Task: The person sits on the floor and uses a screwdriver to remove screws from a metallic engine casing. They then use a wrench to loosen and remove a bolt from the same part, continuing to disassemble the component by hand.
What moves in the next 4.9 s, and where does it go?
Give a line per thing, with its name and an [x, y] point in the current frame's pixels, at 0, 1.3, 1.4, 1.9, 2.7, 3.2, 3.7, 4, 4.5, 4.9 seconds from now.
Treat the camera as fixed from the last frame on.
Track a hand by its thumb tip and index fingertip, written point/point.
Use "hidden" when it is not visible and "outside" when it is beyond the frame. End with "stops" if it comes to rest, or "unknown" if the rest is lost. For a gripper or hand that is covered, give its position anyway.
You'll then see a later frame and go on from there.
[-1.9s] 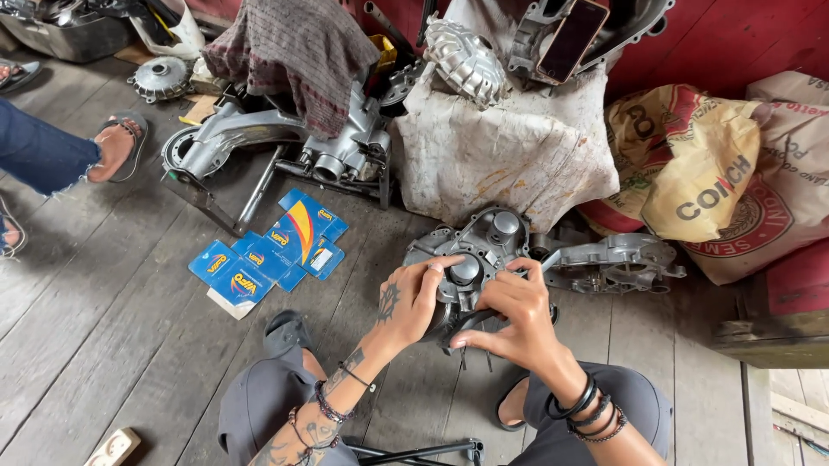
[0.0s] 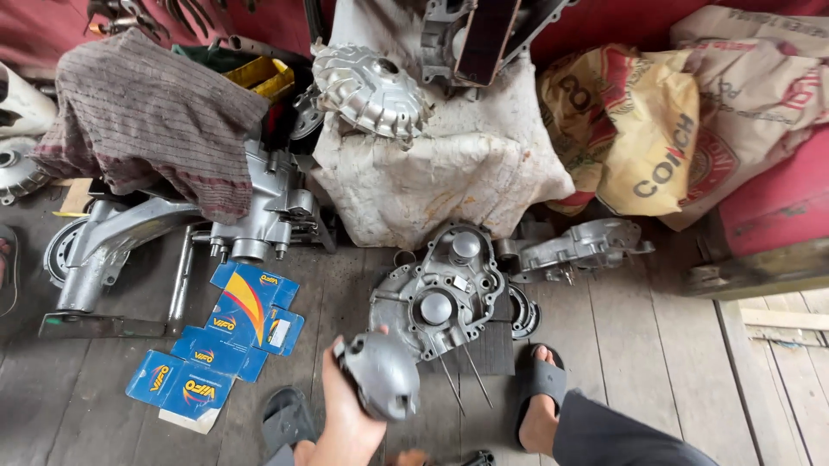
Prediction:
domed silver metal engine cover: [381, 374] [407, 325] [409, 325] [408, 335] [399, 337] [392, 329] [380, 324] stops
slim gray-handled hand tool: hidden [479, 345] [485, 342] [480, 337] [475, 336] [462, 340] [451, 356] [451, 360] [451, 349] [448, 364]
left hand: [341, 339]/[383, 323] [418, 284]/[418, 312] [419, 294]/[419, 315] [409, 304]/[421, 306] [415, 301]/[408, 328] [394, 296]/[408, 298] [384, 298]/[387, 292] [386, 313]/[386, 294] [392, 313]/[391, 299] [398, 317]/[395, 303]
right hand: outside/[386, 458] [436, 335]/[434, 327] [442, 329]/[440, 322] [441, 329]/[448, 319] [429, 324]/[436, 318] [423, 329]/[431, 322] [413, 340]/[422, 335] [419, 348]/[429, 343] stops

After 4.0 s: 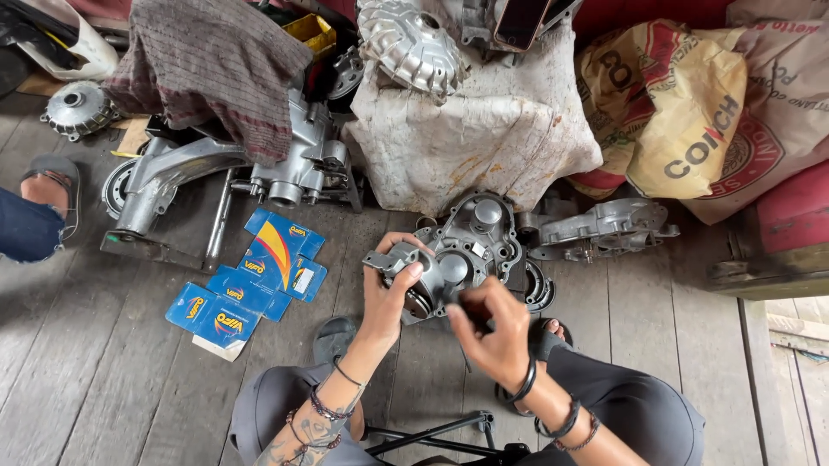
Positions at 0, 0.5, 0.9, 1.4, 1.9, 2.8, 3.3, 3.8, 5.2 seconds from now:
left hand: [420, 267]/[420, 248] [428, 267]/[425, 253] [435, 272]/[429, 258] [426, 290]/[432, 262] [433, 289]/[433, 263] [413, 277]/[428, 254] [418, 265]/[436, 264] [432, 266]/[441, 265] [409, 246]/[422, 259]
right hand: [452, 305]/[462, 301] [453, 300]/[462, 295] [451, 304]/[461, 299] [456, 309]/[467, 305] [459, 309]/[470, 305] [453, 314]/[467, 310] [452, 312]/[467, 312] [456, 307]/[470, 309] [444, 324]/[459, 321]

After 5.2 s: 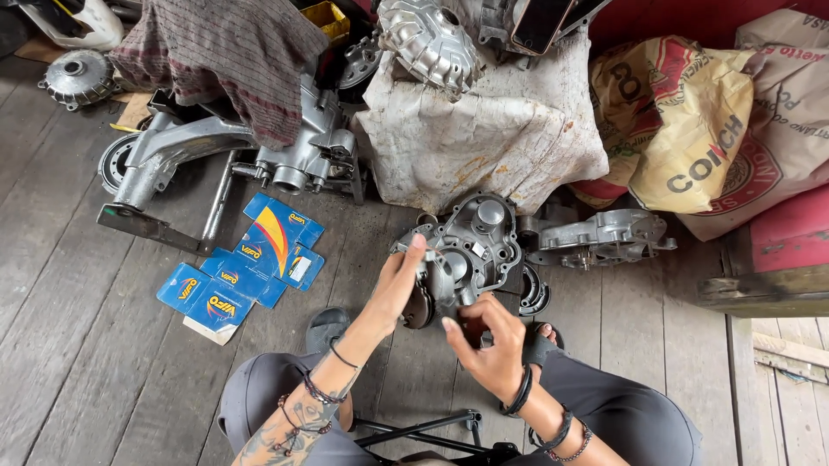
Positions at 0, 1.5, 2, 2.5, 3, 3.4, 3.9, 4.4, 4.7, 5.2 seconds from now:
domed silver metal engine cover: [429, 285] [415, 276] [411, 276] [411, 276] [410, 276] [410, 275] [409, 274] [408, 271] [415, 270] [405, 268]
slim gray-handled hand tool: [484, 331] [480, 323] [481, 321] [480, 321] [479, 322] [473, 336] [477, 335] [493, 324] [486, 322] [500, 321]
left hand: [418, 241]/[427, 254] [375, 248]/[422, 252] [374, 248]/[421, 251] [375, 247]/[420, 248] [375, 247]/[419, 248] [374, 245]/[417, 245] [371, 244]/[414, 244] [368, 226]/[412, 231] [377, 230]/[421, 240] [361, 220]/[416, 231]

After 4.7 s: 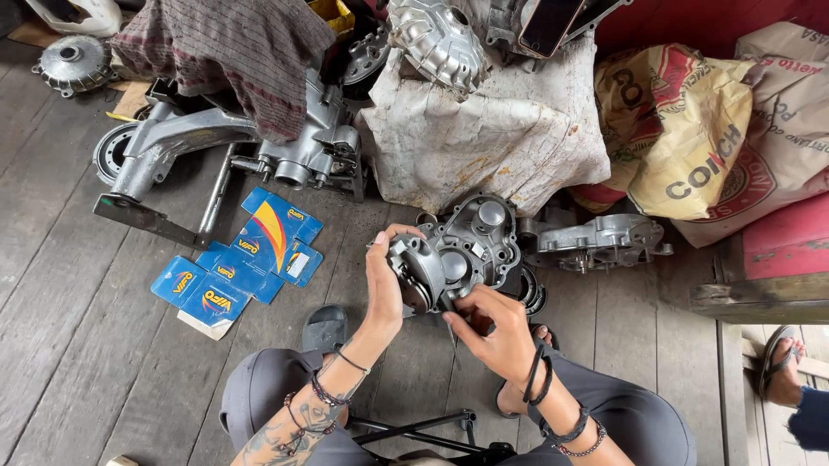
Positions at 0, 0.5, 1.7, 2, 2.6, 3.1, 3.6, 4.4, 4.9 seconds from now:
slim gray-handled hand tool: [487, 324] [501, 323] [511, 302] [503, 309] [487, 322] [498, 314] [462, 325] [477, 320] [474, 329]
left hand: [379, 229]/[423, 240] [364, 219]/[419, 231] [389, 208]/[404, 238] [399, 238]/[427, 257] [403, 235]/[432, 252] [413, 235]/[449, 260] [402, 237]/[438, 249] [389, 237]/[431, 250] [386, 233]/[428, 245]
right hand: [449, 311]/[455, 309] [461, 315]/[463, 312] [468, 289]/[467, 283] [459, 302]/[467, 290] [447, 315]/[453, 300] [455, 307]/[463, 295] [437, 321]/[446, 310] [441, 313]/[452, 303] [439, 321]/[449, 313]

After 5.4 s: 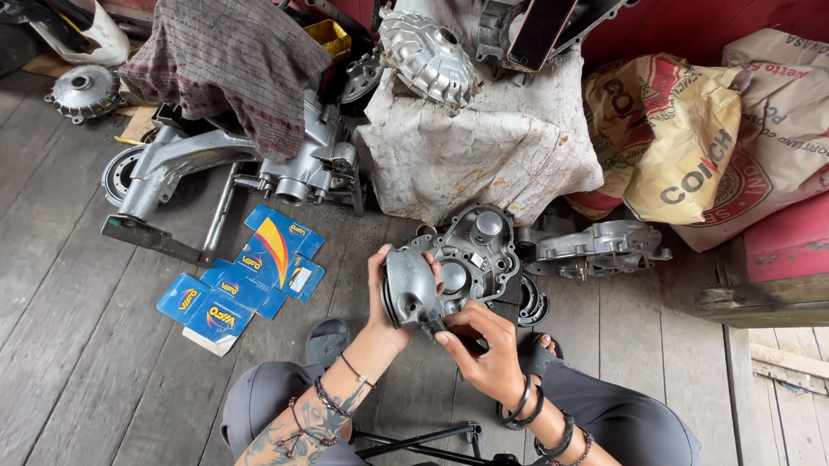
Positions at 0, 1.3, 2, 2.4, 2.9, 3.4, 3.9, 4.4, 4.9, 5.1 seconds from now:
domed silver metal engine cover: [409, 289] [440, 300] [435, 310] [423, 298] [423, 302] [429, 311] [428, 310] [433, 320] [435, 342] [435, 357]
slim gray-handled hand tool: [470, 342] [511, 305] [513, 310] [495, 333] [483, 349] [502, 328] [508, 330] [512, 328] [524, 317] [513, 319]
left hand: [380, 246]/[423, 255] [419, 246]/[472, 261] [425, 255]/[473, 274] [408, 247]/[460, 257] [413, 251]/[460, 265] [426, 261]/[471, 277] [428, 262]/[478, 270] [438, 274]/[484, 284] [448, 303]/[461, 320] [452, 311]/[469, 347]
right hand: [439, 335]/[447, 328] [485, 299]/[488, 289] [472, 306]/[481, 295] [452, 331]/[458, 318] [438, 350]/[442, 337] [462, 324]/[474, 312] [464, 325]/[474, 315] [469, 330]/[478, 318] [487, 330]/[487, 314] [484, 341]/[480, 325]

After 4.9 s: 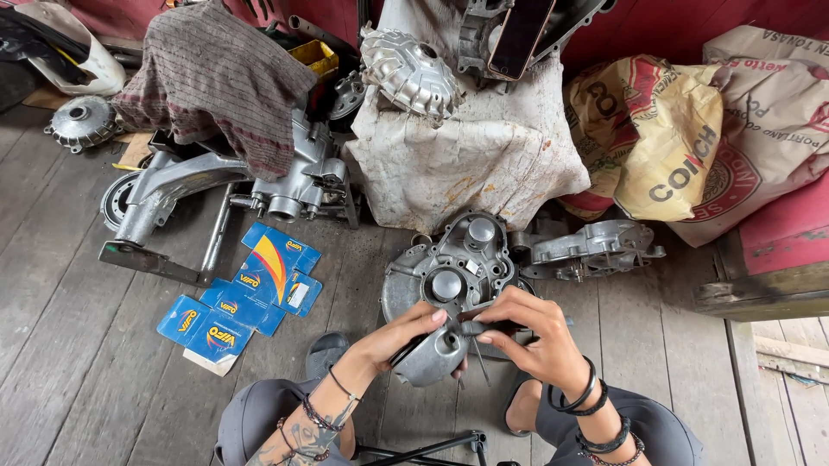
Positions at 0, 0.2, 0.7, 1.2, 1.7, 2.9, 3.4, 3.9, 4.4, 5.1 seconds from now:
domed silver metal engine cover: [431, 355] [431, 369] [429, 369] [431, 370] [430, 367] [429, 351] [438, 342] [434, 343] [437, 334] [422, 321]
slim gray-handled hand tool: [516, 325] [505, 327] [517, 325] [510, 334] [516, 339] [522, 306] [535, 301] [516, 308] [535, 296] [504, 328]
left hand: [442, 315]/[456, 331] [445, 323]/[464, 357] [446, 319]/[458, 369] [452, 322]/[463, 367] [443, 318]/[483, 316] [437, 299]/[477, 282] [451, 299]/[458, 270] [448, 305]/[448, 263] [447, 297]/[449, 260] [459, 307]/[438, 246]
right hand: [480, 339]/[479, 324] [478, 351]/[473, 335] [481, 348]/[476, 333] [480, 354]/[477, 338] [483, 365]/[482, 349] [486, 342]/[481, 327] [484, 329]/[482, 316] [472, 340]/[472, 323] [484, 306]/[485, 294] [475, 314]/[477, 334]

